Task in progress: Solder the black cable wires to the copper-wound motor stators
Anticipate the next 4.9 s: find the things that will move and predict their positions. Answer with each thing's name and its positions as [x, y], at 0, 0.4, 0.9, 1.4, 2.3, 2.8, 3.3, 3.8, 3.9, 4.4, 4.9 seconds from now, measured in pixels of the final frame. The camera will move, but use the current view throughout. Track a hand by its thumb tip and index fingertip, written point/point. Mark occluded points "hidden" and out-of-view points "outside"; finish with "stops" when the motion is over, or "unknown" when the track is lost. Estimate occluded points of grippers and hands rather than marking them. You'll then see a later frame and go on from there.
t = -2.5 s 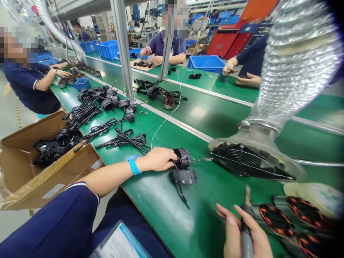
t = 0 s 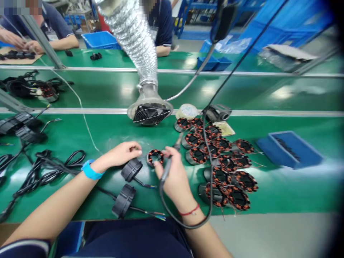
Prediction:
soldering iron: [169, 165] [158, 156] [161, 160] [160, 161] [166, 159] [165, 159] [172, 160] [165, 162] stops
copper-wound motor stator: [155, 158] [152, 150] [152, 155] [151, 159] [160, 154] [161, 156] [162, 155] hidden hidden hidden [159, 151]
thin silver solder wire: [83, 115] [83, 115] [83, 115] [83, 115] [83, 115] [123, 108] [89, 121] [89, 121] [89, 121] [89, 121] [92, 117]
left hand: [142, 153]/[138, 155] [137, 146]/[138, 151] [146, 142]/[140, 149] [149, 148]/[144, 153] [151, 153]/[147, 155] [156, 156]/[152, 159] [140, 180]/[140, 185] [142, 162]/[144, 163] [142, 161]/[144, 159] [146, 151]/[132, 162] [147, 157]/[131, 162]
right hand: [157, 162]/[165, 149] [148, 157]/[155, 140] [152, 162]/[154, 146] [148, 166]/[155, 147] [159, 162]/[160, 144] [160, 162]/[159, 143] [164, 160]/[166, 145] [149, 158]/[155, 145] [150, 159]/[156, 145] [149, 158]/[158, 145] [150, 159]/[161, 146]

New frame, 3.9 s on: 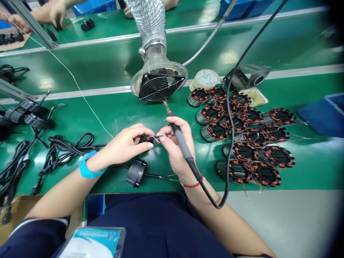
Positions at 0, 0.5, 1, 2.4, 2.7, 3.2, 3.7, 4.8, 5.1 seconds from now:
soldering iron: [179, 138] [179, 139] [180, 140] [208, 143] [214, 149] stops
black motor cap with cable: [144, 143] [143, 146] [143, 147] [142, 138] [145, 136] stops
thin silver solder wire: [85, 99] [85, 99] [87, 93] [86, 96] [95, 96] [102, 101] [104, 103] stops
left hand: [152, 140]/[154, 138] [155, 129]/[140, 142] [157, 135]/[139, 142] [158, 125]/[158, 129] [158, 122]/[159, 127] stops
right hand: [160, 136]/[167, 121] [158, 136]/[168, 120] [160, 138]/[173, 121] [189, 130]/[191, 117] [194, 138]/[193, 131] stops

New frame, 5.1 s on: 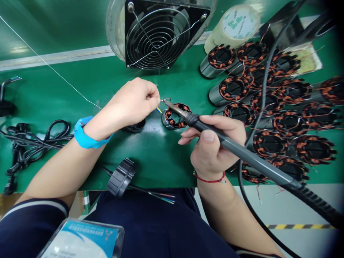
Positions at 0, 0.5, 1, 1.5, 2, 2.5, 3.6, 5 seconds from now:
soldering iron: [238, 150] [239, 150] [202, 128] [188, 122] [178, 120] [184, 122] [186, 123] [198, 125]
black motor cap with cable: [133, 125] [133, 125] [132, 125] [131, 126] [129, 126] [127, 125] [129, 129] [128, 132]
copper-wound motor stator: [176, 117] [176, 117] [173, 116] [169, 116] [169, 117] [170, 117] [168, 118] [167, 120]
thin silver solder wire: [58, 74] [58, 73] [49, 68] [40, 64] [29, 60] [30, 39] [35, 42] [33, 47]
left hand: [155, 103]/[153, 109] [154, 102]/[154, 109] [153, 101]/[154, 108] [155, 100]/[154, 108] [151, 103]/[150, 110] [153, 94]/[156, 101] [155, 107]/[152, 115] [157, 113]/[153, 117]
right hand: [205, 131]/[204, 120] [209, 131]/[208, 117] [180, 111]/[181, 86] [172, 114]/[176, 90] [163, 114]/[162, 93] [164, 111]/[167, 88] [165, 115]/[170, 93] [169, 112]/[180, 88]

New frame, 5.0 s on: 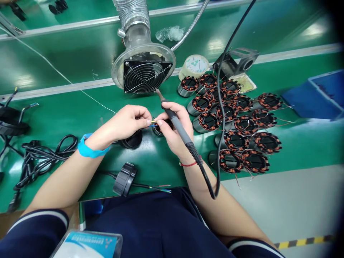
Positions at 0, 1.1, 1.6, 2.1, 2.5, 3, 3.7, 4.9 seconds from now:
soldering iron: [180, 129] [199, 154] [205, 167] [205, 166] [204, 166] [204, 166] [197, 148] [177, 137]
black motor cap with cable: [131, 138] [131, 141] [133, 143] stops
thin silver solder wire: [74, 86] [80, 89] [83, 98] [85, 100] [86, 102] [86, 104] [85, 103] [79, 96]
left hand: [151, 123]/[149, 126] [144, 125]/[145, 128] [145, 126]/[145, 130] [145, 127]/[145, 131] [147, 127]/[146, 130] [145, 127]/[146, 130] [144, 126]/[147, 129] [153, 128]/[153, 130]
right hand: [159, 122]/[165, 106] [176, 140]/[180, 130] [178, 150]/[182, 143] [178, 151]/[182, 142] [178, 151]/[181, 145] [178, 150]/[182, 143] [173, 134]/[175, 118] [159, 130]/[164, 112]

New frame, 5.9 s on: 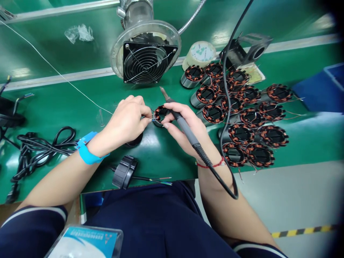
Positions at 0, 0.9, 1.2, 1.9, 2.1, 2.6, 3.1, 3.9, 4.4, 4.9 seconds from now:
soldering iron: [185, 129] [197, 154] [202, 155] [200, 155] [199, 155] [199, 154] [192, 141] [164, 118] [169, 120] [175, 120]
black motor cap with cable: [133, 139] [134, 135] [135, 136] [134, 136] [135, 136] [135, 136] [134, 135] [132, 133] [132, 125] [134, 124]
copper-wound motor stator: [161, 116] [160, 113] [160, 113] [160, 113] [160, 113] [160, 113] [160, 113] [154, 115] [159, 126] [162, 127]
thin silver solder wire: [69, 82] [82, 91] [92, 99] [95, 103] [95, 106] [97, 104] [87, 96] [80, 68] stops
left hand: [149, 118]/[149, 122] [147, 114]/[145, 119] [149, 115]/[146, 120] [147, 115]/[146, 120] [146, 113]/[145, 120] [147, 114]/[145, 119] [148, 112]/[145, 119] [141, 119]/[135, 124] [146, 117]/[143, 121] [151, 113]/[142, 124]
right hand: [165, 125]/[163, 108] [177, 141]/[181, 130] [179, 141]/[182, 132] [177, 142]/[180, 132] [177, 141]/[179, 133] [178, 141]/[180, 132] [173, 127]/[173, 109] [155, 123]/[150, 102] [159, 117]/[158, 102] [163, 111]/[165, 98]

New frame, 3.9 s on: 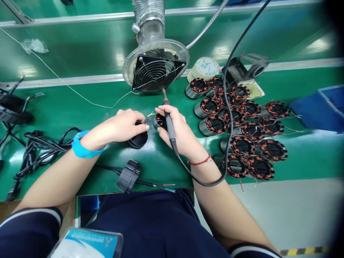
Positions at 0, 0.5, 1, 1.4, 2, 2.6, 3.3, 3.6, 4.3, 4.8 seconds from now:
soldering iron: [170, 125] [175, 127] [180, 128] [177, 126] [179, 128] [174, 131] [174, 135] [174, 133] [167, 139] [179, 135]
black motor cap with cable: [138, 138] [138, 130] [141, 130] stops
copper-wound motor stator: [160, 122] [164, 132] [168, 134] [166, 134] [167, 134] [164, 136] [165, 135] [164, 135] [161, 134] [166, 133]
left hand: [148, 124]/[141, 129] [153, 124]/[149, 126] [158, 119]/[149, 129] [159, 121]/[153, 124] [157, 117]/[153, 121] [157, 121]/[152, 124] [157, 123]/[151, 127] [157, 125]/[154, 127] [146, 127]/[147, 128] [159, 130]/[158, 134]
right hand: [161, 130]/[158, 109] [165, 124]/[165, 109] [169, 119]/[173, 106] [166, 121]/[174, 104] [173, 124]/[176, 105] [164, 127]/[165, 111] [166, 131]/[165, 116] [165, 129]/[164, 114] [160, 137]/[157, 123] [170, 134]/[171, 116]

